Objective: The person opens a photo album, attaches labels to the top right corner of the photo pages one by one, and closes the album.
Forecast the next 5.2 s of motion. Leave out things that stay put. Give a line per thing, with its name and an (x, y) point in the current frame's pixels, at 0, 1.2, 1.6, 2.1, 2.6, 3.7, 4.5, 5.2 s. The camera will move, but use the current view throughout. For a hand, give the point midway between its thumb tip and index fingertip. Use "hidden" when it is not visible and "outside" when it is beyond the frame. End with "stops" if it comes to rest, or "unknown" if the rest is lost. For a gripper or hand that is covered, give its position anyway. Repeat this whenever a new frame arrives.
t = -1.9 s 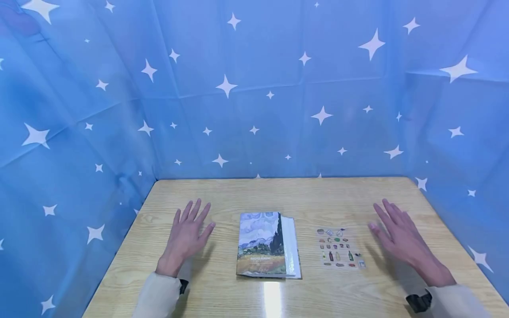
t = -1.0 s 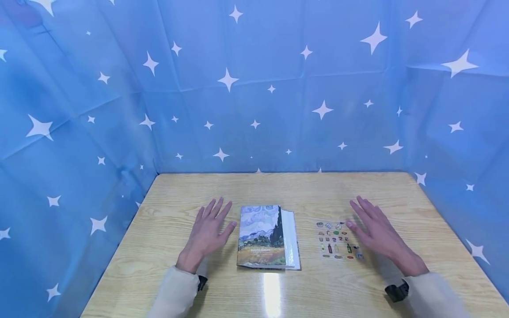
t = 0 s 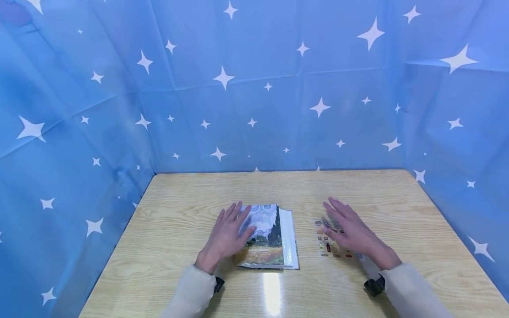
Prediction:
left hand: (259, 217) (280, 224) (287, 223) (290, 224) (288, 223) (279, 215) (264, 206) (236, 204)
right hand: (331, 217) (299, 229) (292, 233) (290, 234) unknown

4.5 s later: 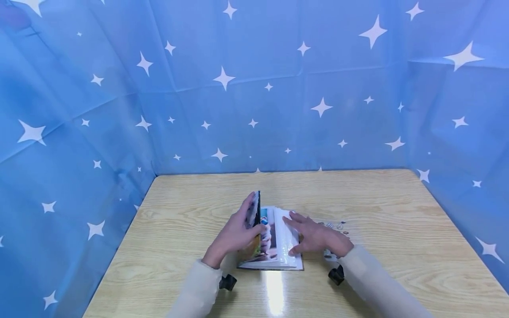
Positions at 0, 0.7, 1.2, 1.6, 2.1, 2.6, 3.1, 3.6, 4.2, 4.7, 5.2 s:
photo album with painted cover: (269, 238) (266, 238) (262, 237) (257, 237) (253, 237) (249, 238) stops
left hand: (265, 208) (238, 206) (228, 207) (220, 208) (210, 210) (200, 212) (199, 217) (200, 223) (201, 225) (199, 221) (213, 218)

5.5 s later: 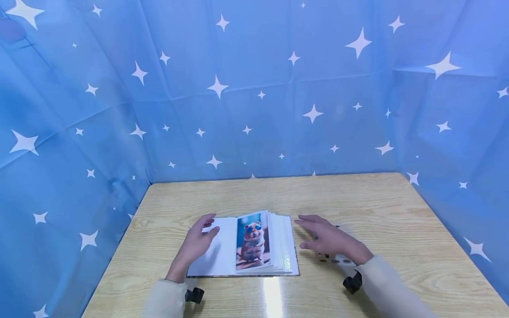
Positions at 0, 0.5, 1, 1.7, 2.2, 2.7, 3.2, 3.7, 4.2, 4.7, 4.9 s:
clear sticker sheet: (334, 254) (334, 254) (334, 254) (333, 244) (333, 244) (333, 244) (331, 244) (326, 243) (322, 243) (319, 245) (318, 246)
left hand: (223, 221) (247, 218) (281, 225) (309, 239) (314, 237) (314, 231) (313, 225) (312, 222) (310, 223) (307, 224) (306, 225)
right hand: (304, 233) (327, 232) (333, 233) (334, 232) (333, 232) (333, 232) (329, 233) (325, 233) (322, 235) stops

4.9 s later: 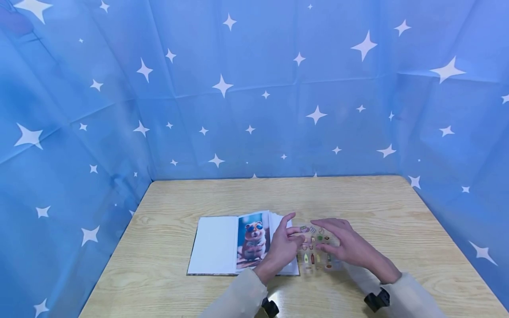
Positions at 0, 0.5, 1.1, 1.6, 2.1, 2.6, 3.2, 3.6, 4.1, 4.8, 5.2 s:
clear sticker sheet: (321, 246) (320, 250) (320, 253) (320, 254) (320, 254) (320, 256) stops

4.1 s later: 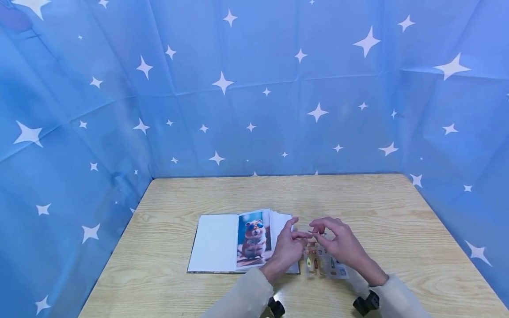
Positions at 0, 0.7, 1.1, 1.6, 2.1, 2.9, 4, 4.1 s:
small sticker label: (313, 232) (315, 233) (315, 233) (315, 232) (314, 231) (308, 231) (293, 225) (290, 224)
left hand: (309, 229) (311, 230) (311, 231) (311, 229) (292, 223) (273, 229) (276, 239) (277, 239)
right hand: (319, 231) (322, 231) (322, 231) (322, 231) (321, 231) (315, 231) (300, 224) (297, 223)

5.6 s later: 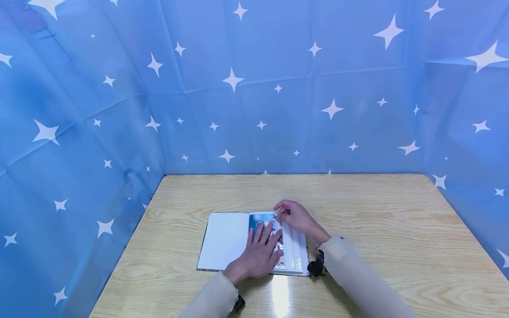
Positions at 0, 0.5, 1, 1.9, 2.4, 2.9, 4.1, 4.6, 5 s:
right hand: (283, 213) (281, 214) (281, 213) (284, 212) (287, 212) (290, 214) (292, 218) stops

